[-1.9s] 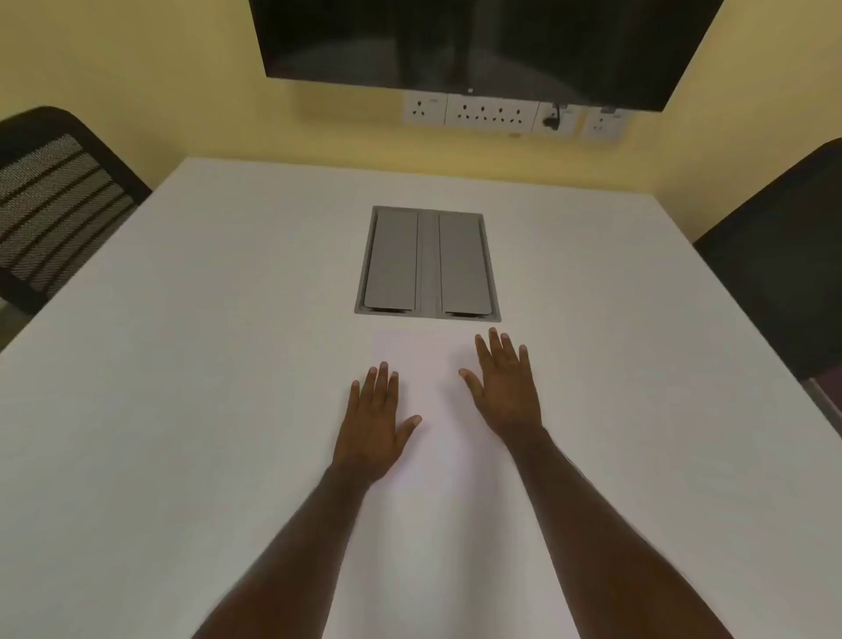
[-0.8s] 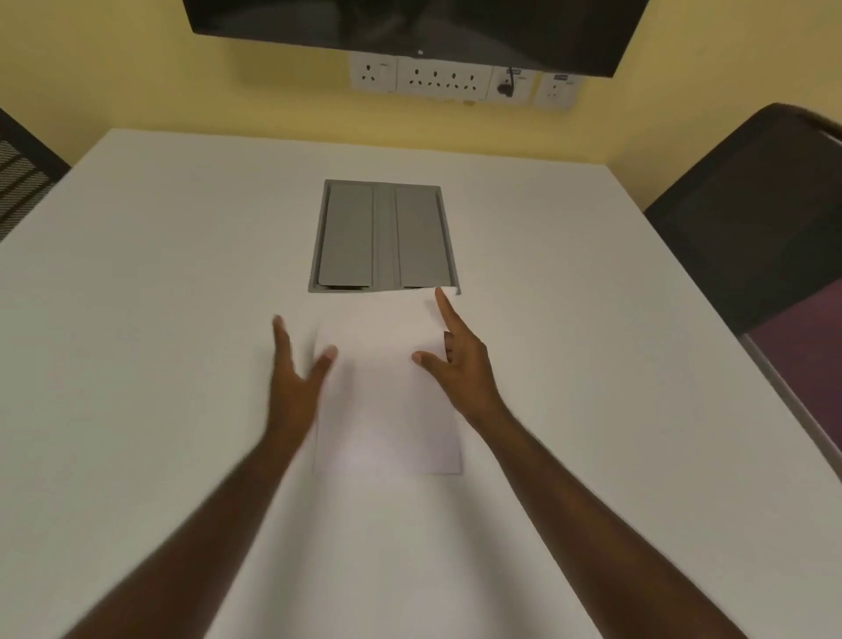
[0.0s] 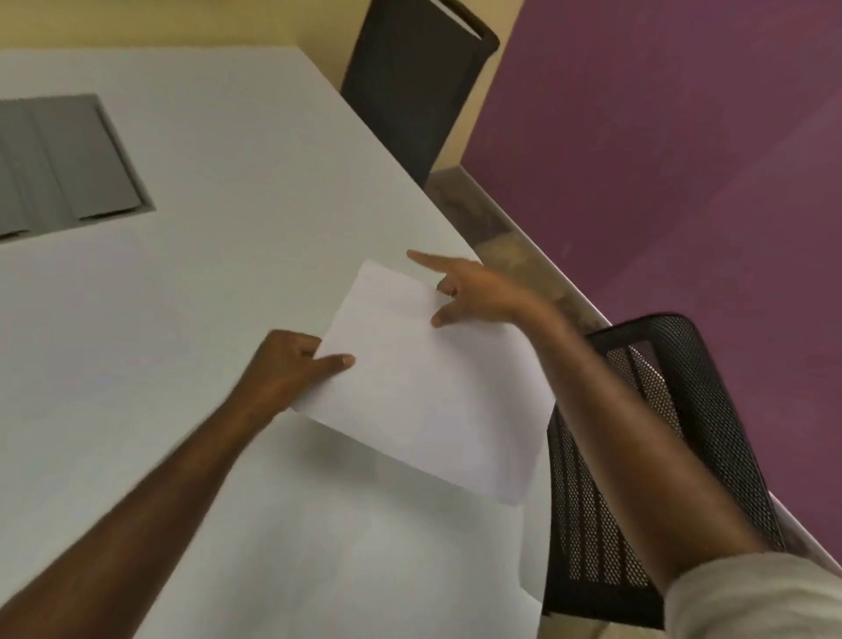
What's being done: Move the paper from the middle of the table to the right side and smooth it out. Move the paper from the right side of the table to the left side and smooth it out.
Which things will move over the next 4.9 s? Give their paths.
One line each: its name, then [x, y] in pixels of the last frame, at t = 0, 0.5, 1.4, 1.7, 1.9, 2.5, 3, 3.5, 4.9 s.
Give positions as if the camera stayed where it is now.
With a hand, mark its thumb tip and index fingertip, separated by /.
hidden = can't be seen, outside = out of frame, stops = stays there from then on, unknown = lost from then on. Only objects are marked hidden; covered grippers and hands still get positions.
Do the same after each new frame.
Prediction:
white paper sheet: [428, 379] [409, 419] [406, 413] hidden hidden hidden hidden hidden hidden
white paper sheet: [82, 319] [82, 319] [82, 319] [82, 319] [82, 319] [82, 319] [74, 305] outside outside
left hand: [353, 362]/[329, 380] [376, 427]/[355, 409] [381, 429]/[373, 382] [189, 361]/[157, 326] [55, 332]/[12, 305] [58, 343]/[4, 318] [61, 345]/outside outside outside
right hand: [432, 325]/[413, 251] [418, 408]/[444, 373] [437, 367]/[449, 348] [277, 308]/[287, 279] [162, 275]/[170, 246] [111, 258]/[128, 232] [83, 261]/[74, 218] outside outside

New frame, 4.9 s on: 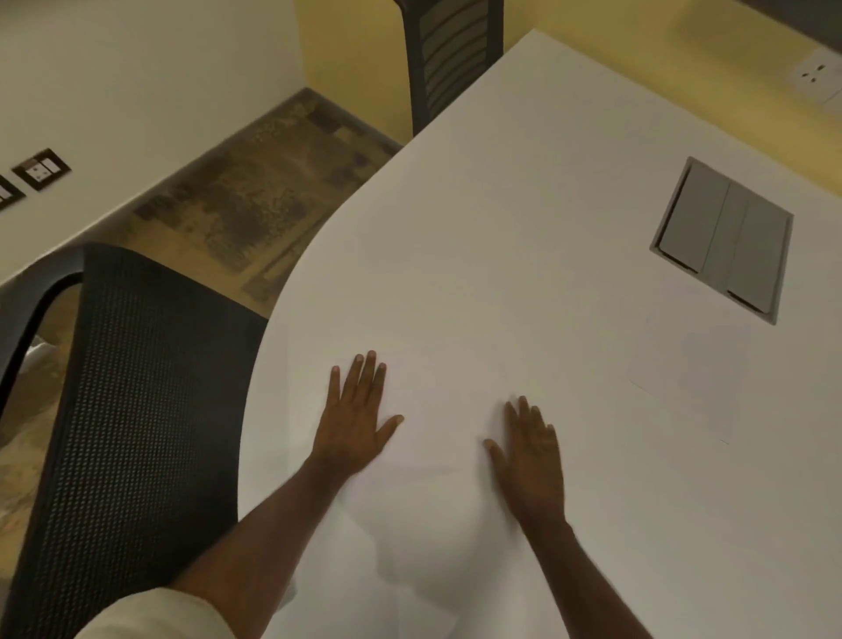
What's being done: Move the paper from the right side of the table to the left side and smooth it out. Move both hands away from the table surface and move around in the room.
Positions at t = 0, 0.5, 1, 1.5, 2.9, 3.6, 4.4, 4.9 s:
white paper sheet: [428, 411] [415, 414] [412, 420] [412, 420] hidden hidden hidden hidden
left hand: [398, 413]/[377, 368] [394, 413]/[371, 369] [405, 392]/[377, 328] [429, 440]/[393, 302] unknown
right hand: [492, 439]/[513, 405] [480, 438]/[499, 401] [543, 408]/[576, 367] [727, 471]/[809, 368] unknown

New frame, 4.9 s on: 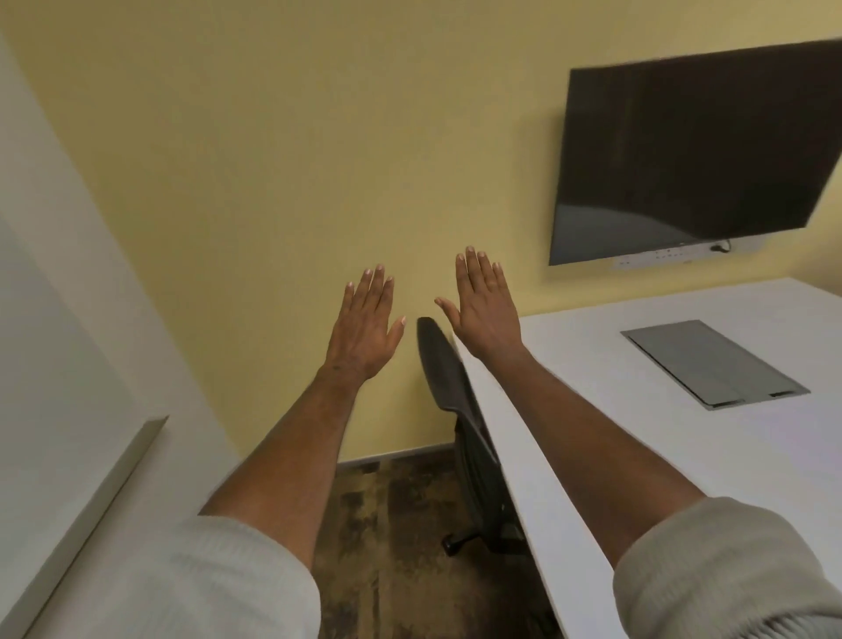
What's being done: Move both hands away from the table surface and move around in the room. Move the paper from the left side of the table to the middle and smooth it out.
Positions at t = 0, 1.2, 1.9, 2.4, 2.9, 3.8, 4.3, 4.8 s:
white paper sheet: outside outside outside outside outside [614, 344] [560, 381] [552, 380]
left hand: [402, 317]/[387, 276] [730, 332]/[741, 309] [833, 407]/[830, 403] [811, 443]/[812, 424] [818, 428]/[814, 398] [565, 353]/[559, 353] [541, 401]/[531, 375] [537, 402]/[524, 376]
right hand: [441, 299]/[465, 261] [817, 349]/outside outside outside outside [652, 325]/[665, 297] [594, 374]/[605, 357] [577, 386]/[588, 370]

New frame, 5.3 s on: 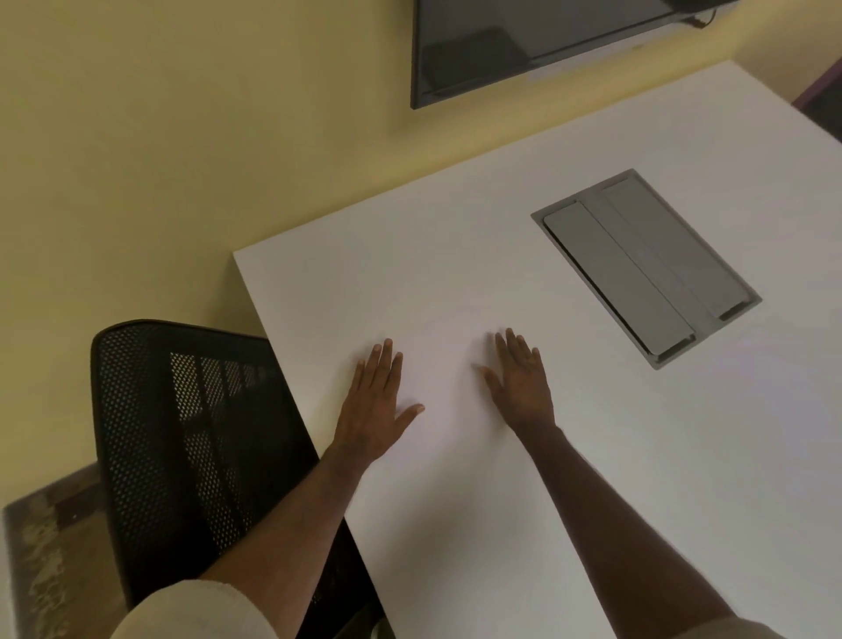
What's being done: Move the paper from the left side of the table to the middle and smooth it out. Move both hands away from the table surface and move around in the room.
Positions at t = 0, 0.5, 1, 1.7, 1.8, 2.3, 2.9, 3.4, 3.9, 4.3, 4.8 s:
white paper sheet: [445, 382] [429, 389] hidden hidden hidden hidden hidden hidden hidden hidden hidden
left hand: [420, 402]/[396, 353] [543, 366]/[522, 296] outside outside outside outside outside unknown
right hand: [485, 364]/[503, 334] [588, 350]/[643, 313] outside outside outside outside outside unknown

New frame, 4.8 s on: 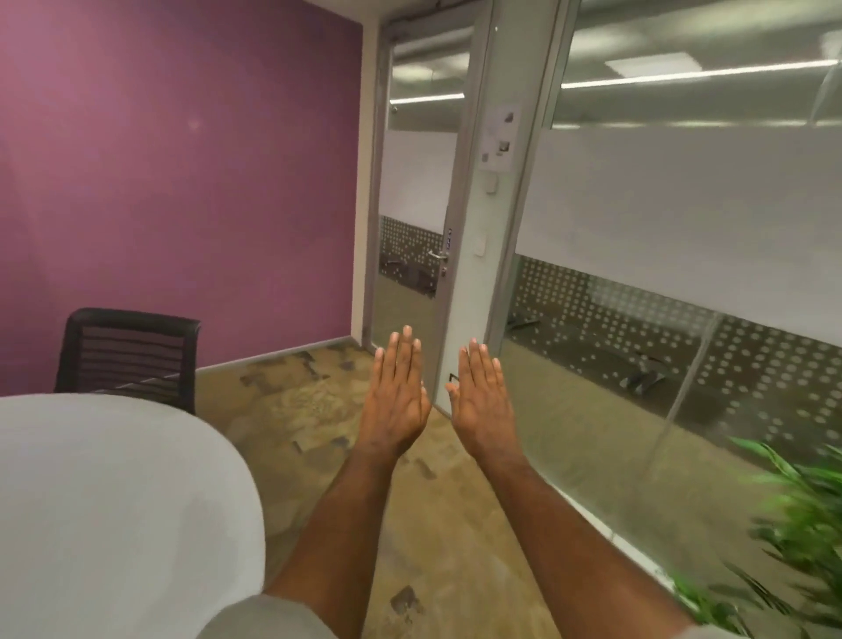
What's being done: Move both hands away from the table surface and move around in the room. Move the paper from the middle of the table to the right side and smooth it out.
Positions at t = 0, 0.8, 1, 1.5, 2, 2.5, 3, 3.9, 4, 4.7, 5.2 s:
left hand: [418, 386]/[411, 341] [336, 266]/[325, 242] [321, 253]/[310, 232] [254, 231]/[239, 214] [160, 208]/[142, 191] [66, 210]/[42, 193] outside outside outside outside outside
right hand: [452, 380]/[468, 346] [366, 259]/[373, 242] [349, 243]/[354, 228] [278, 221]/[280, 209] [185, 203]/[185, 190] [85, 194]/[79, 182] outside outside outside outside outside

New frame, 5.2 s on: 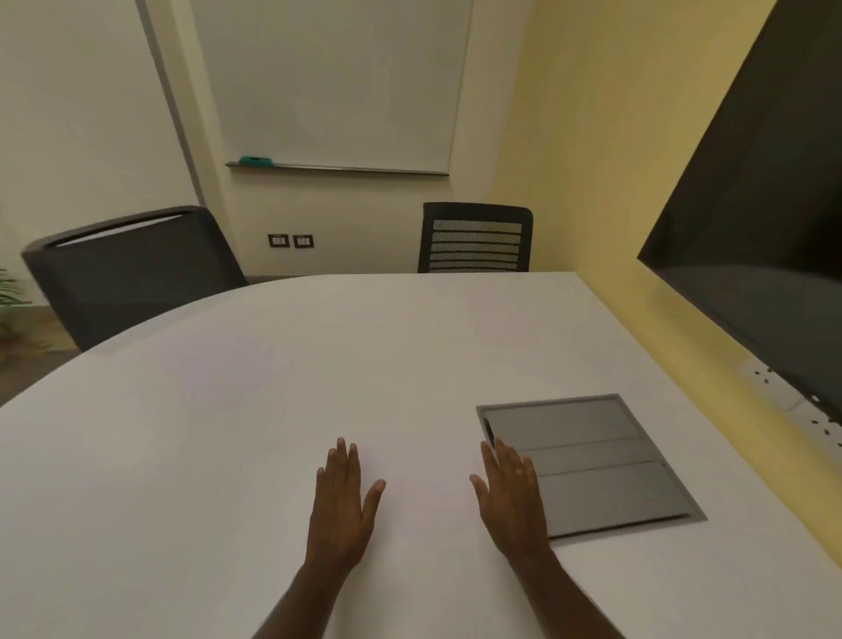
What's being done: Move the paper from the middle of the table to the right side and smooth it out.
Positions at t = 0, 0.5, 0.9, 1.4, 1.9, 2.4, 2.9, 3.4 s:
white paper sheet: [424, 487] [424, 487] [424, 487] [409, 479] [554, 508] outside outside outside
left hand: [375, 484]/[347, 444] [391, 484]/[370, 459] [389, 481]/[369, 455] [395, 472]/[361, 425] [498, 495]/[472, 512] outside outside outside
right hand: [477, 468]/[483, 468] [461, 452]/[484, 426] [459, 454]/[472, 430] [442, 471]/[430, 441] [652, 582]/[629, 526] outside outside outside

